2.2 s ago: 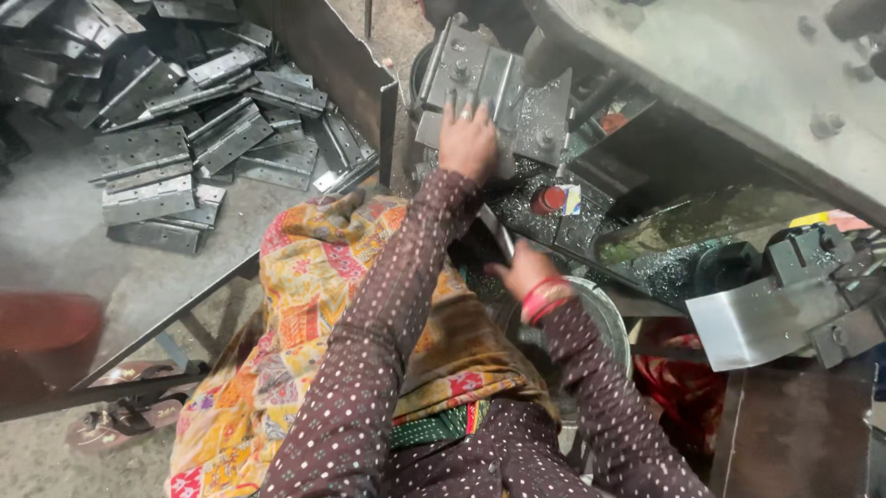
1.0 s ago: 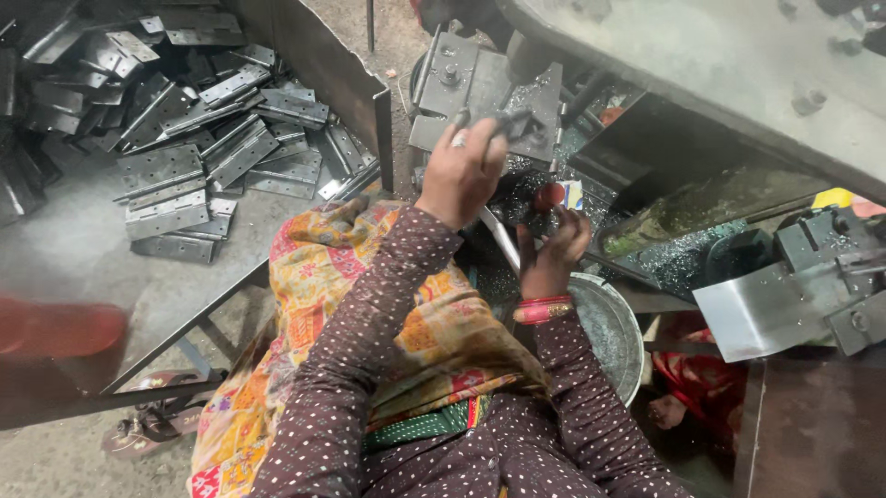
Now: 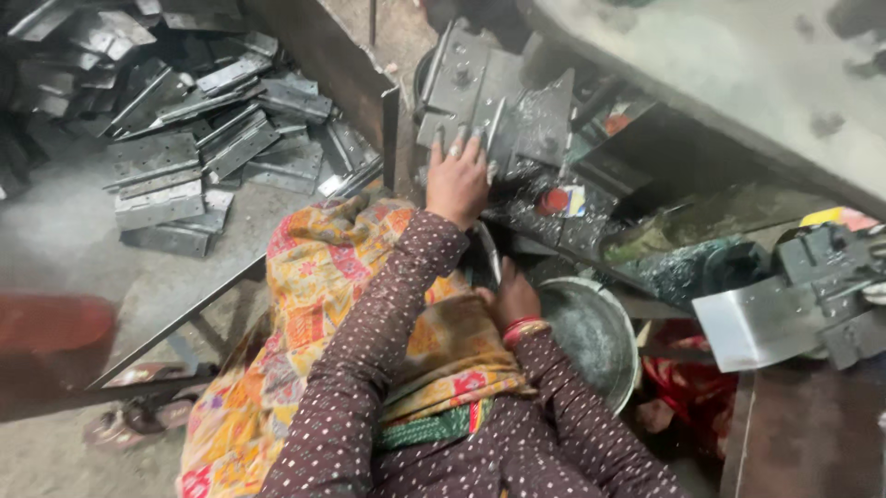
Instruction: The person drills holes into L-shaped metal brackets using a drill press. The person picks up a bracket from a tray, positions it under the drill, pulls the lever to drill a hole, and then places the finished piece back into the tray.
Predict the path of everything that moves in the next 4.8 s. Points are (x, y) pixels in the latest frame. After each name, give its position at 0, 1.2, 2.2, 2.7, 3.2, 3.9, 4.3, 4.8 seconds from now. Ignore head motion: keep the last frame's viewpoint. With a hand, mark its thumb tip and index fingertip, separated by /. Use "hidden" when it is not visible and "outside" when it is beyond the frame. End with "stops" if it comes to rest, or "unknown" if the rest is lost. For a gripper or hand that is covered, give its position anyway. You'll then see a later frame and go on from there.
metal drill press lever: (490, 252) (494, 249) (517, 244) (525, 247) (509, 242) (502, 234) (496, 243) (498, 236)
metal hinge bracket: (489, 127) (497, 90) (506, 75) (506, 75) (506, 75) (506, 75) (506, 75) (507, 43)
metal hinge bracket: (158, 202) (158, 202) (158, 202) (164, 210) (328, 154) (492, 125) (494, 118) (495, 96)
left hand: (481, 169)/(479, 148) (489, 142)/(487, 128) (207, 204)/(205, 196) (188, 213)/(190, 208) (314, 177)/(310, 138) (499, 154)/(485, 137) (488, 166)/(481, 146) (490, 153)/(482, 135)
right hand: (479, 291)/(507, 258) (487, 284)/(512, 270) (505, 271)/(536, 266) (513, 273)/(541, 264) (499, 270)/(527, 262) (493, 269)/(525, 258) (489, 283)/(515, 271) (491, 271)/(517, 261)

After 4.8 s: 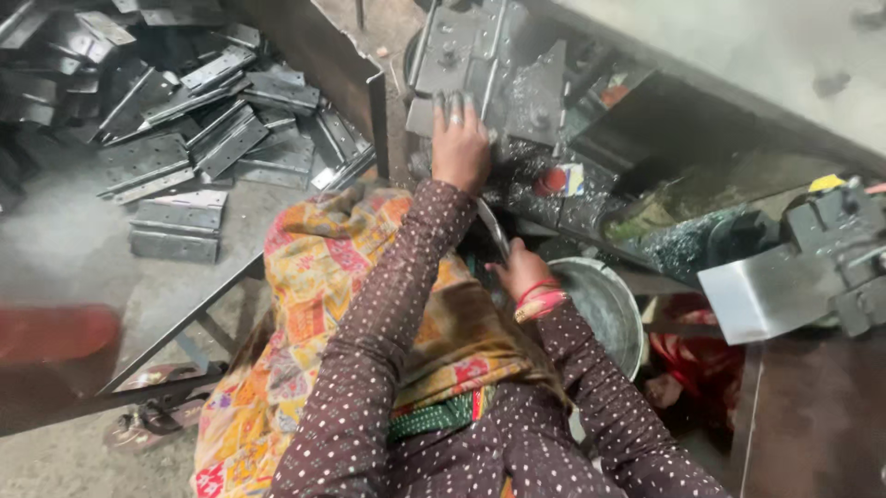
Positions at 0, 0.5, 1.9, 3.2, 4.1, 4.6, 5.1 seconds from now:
metal hinge bracket: (485, 86) (486, 83) (484, 108) (487, 99) (492, 68) (485, 126) (489, 122)
left hand: (482, 145)/(473, 127) (482, 123)/(472, 115) (484, 153)/(474, 141) (485, 145)/(476, 127) (484, 111)/(480, 101) (483, 178)/(477, 160) (496, 149)/(501, 137)
right hand: (489, 265)/(515, 254) (491, 259)/(515, 252) (494, 253)/(525, 245) (489, 277)/(516, 264) (487, 277)/(510, 267) (500, 238)/(535, 208) (517, 225)/(563, 200)

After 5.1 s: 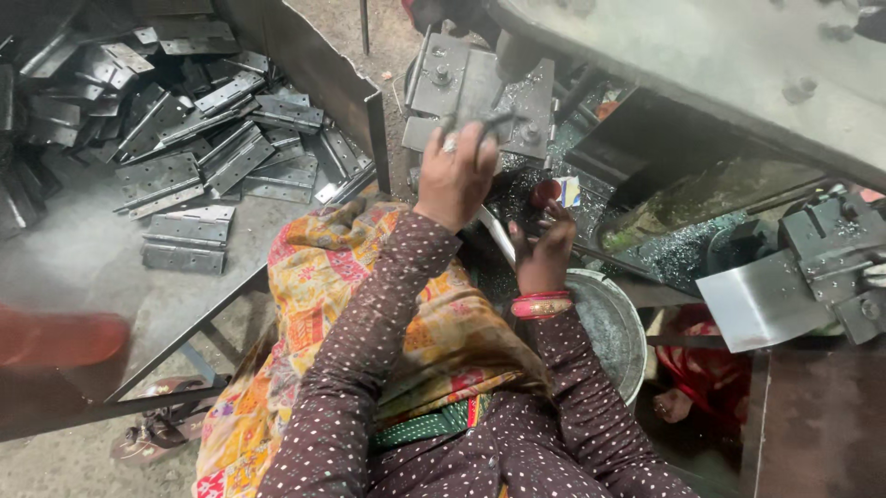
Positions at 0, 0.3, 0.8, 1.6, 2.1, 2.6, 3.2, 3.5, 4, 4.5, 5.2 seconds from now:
metal hinge bracket: (478, 125) (468, 129) (476, 111) (479, 106) (483, 81) (487, 61) (490, 71) stops
metal hinge bracket: (234, 159) (234, 159) (234, 159) (234, 159) (234, 159) (234, 159) (234, 159) (239, 154) (293, 153) (468, 139) (479, 132)
left hand: (485, 151)/(490, 139) (474, 156)/(456, 136) (469, 156)/(466, 135) (473, 150)/(469, 131) (480, 139)/(478, 126) (483, 110)/(481, 111) (243, 176)/(240, 168) (241, 172)/(236, 161) (275, 169)/(255, 142) (465, 200)/(451, 155) (470, 179)/(469, 155)
right hand: (509, 226)/(554, 201) (510, 227)/(544, 203) (482, 269)/(508, 242) (488, 280)/(510, 266) (482, 277)/(507, 265) (489, 272)/(507, 269) (495, 252)/(513, 234) (503, 248)/(518, 233) (499, 250)/(515, 231) (498, 252)/(516, 234) (495, 259)/(515, 238)

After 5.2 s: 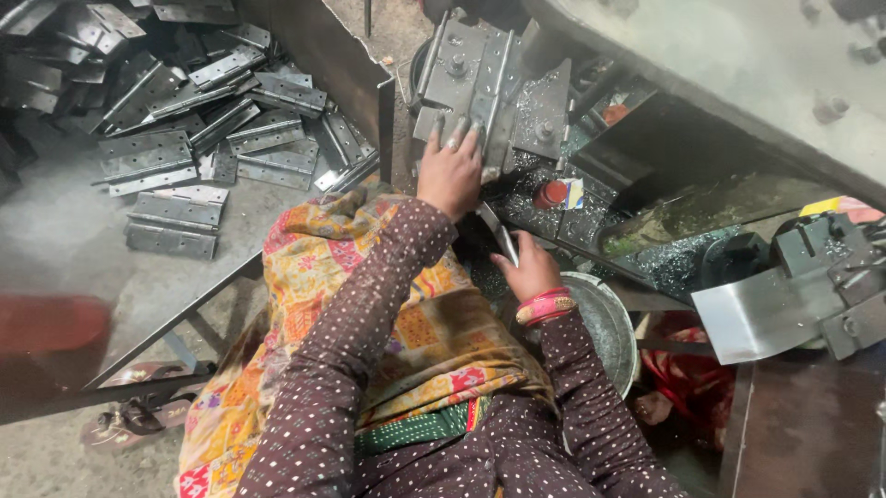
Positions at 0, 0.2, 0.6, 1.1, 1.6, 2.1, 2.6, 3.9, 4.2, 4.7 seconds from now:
metal drill press lever: (500, 235) (494, 239) (498, 226) (496, 229) (494, 235) (489, 238) (488, 246) (501, 235) (488, 221) (491, 231)
metal hinge bracket: (485, 127) (485, 118) (485, 122) (487, 110) (488, 104) (490, 83) (490, 67) (469, 116) (481, 123) (483, 113)
left hand: (474, 175)/(474, 151) (475, 159)/(476, 137) (478, 172)/(476, 155) (477, 156)/(475, 141) (480, 146)/(476, 134) (482, 130)/(481, 119) (484, 115)/(482, 108) (471, 144)/(446, 105) (477, 162)/(473, 134) (476, 152)/(471, 127)
right hand: (494, 256)/(514, 236) (490, 269)/(514, 259) (492, 260)/(521, 245) (491, 266)/(519, 249) (488, 273)/(515, 258) (483, 276)/(511, 261) (484, 276)/(506, 272) (513, 231)/(539, 215) (501, 234)/(530, 217) (487, 270)/(514, 254)

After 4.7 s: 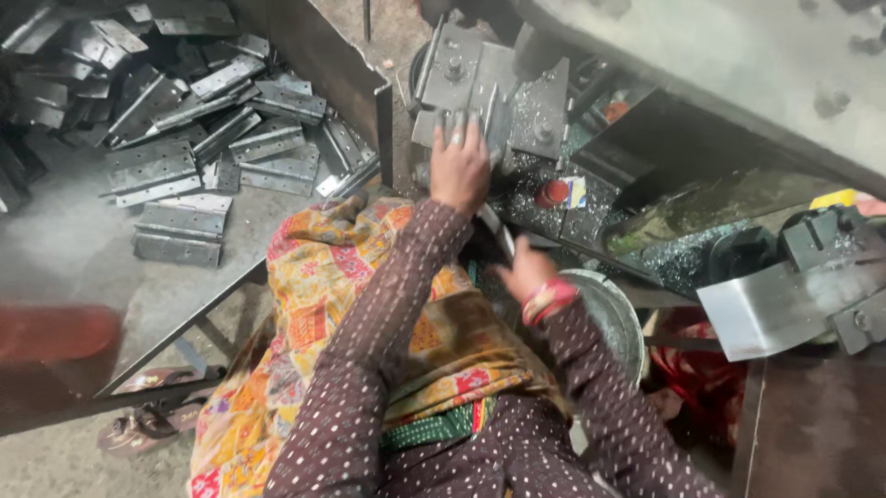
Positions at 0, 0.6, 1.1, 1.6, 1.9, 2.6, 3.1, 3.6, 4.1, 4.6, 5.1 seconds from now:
metal drill press lever: (497, 231) (498, 230) (498, 232) (495, 238) (508, 245) (515, 243) (512, 242) (501, 240) (499, 235) stops
metal hinge bracket: (486, 113) (491, 96) (496, 82) (496, 71) stops
metal hinge bracket: (179, 237) (179, 237) (179, 237) (179, 237) (179, 237) (232, 243) (228, 230) (244, 219) (463, 157) (480, 127) (479, 123)
left hand: (480, 153)/(474, 128) (485, 138)/(480, 129) (489, 132)/(484, 120) (470, 147)/(467, 140) (254, 192)/(245, 185) (235, 221)/(200, 192) (225, 196)/(203, 198) (242, 215)/(228, 194) (454, 201)/(460, 190) (473, 181)/(472, 161) (473, 174)/(473, 157)

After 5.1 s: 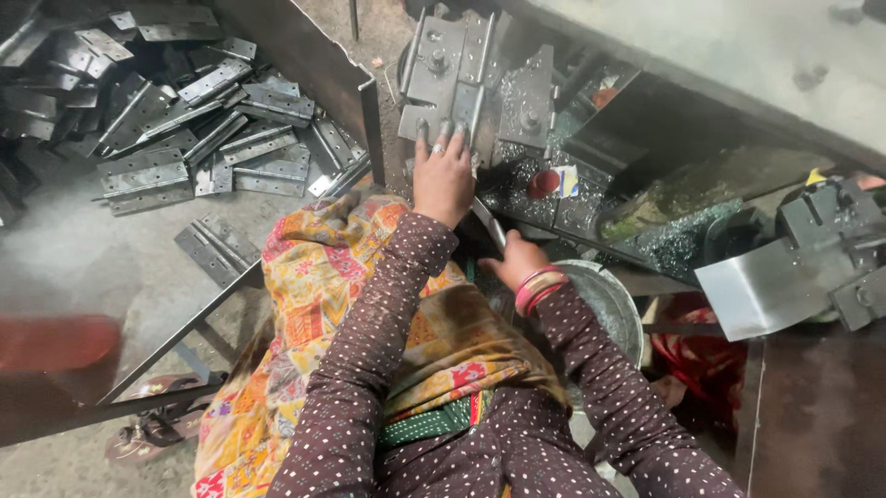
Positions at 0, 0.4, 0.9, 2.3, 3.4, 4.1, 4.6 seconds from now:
metal drill press lever: (489, 224) (487, 243) (481, 249) (487, 214) (492, 226) (492, 221) (489, 229)
metal hinge bracket: (468, 113) (474, 120) (466, 106) (473, 101) (459, 131) (473, 98) (474, 96)
left hand: (464, 165)/(464, 148) (462, 166)/(462, 151) (469, 145)/(462, 129) (471, 152)/(468, 140) (467, 167)/(452, 132) (470, 138)/(462, 114) (470, 137)/(466, 118)
right hand: (484, 262)/(512, 246) (481, 279)/(504, 269) (480, 283)/(503, 270) (493, 228)/(524, 205) (505, 217)/(542, 193) (487, 257)/(515, 236) (485, 267)/(513, 247)

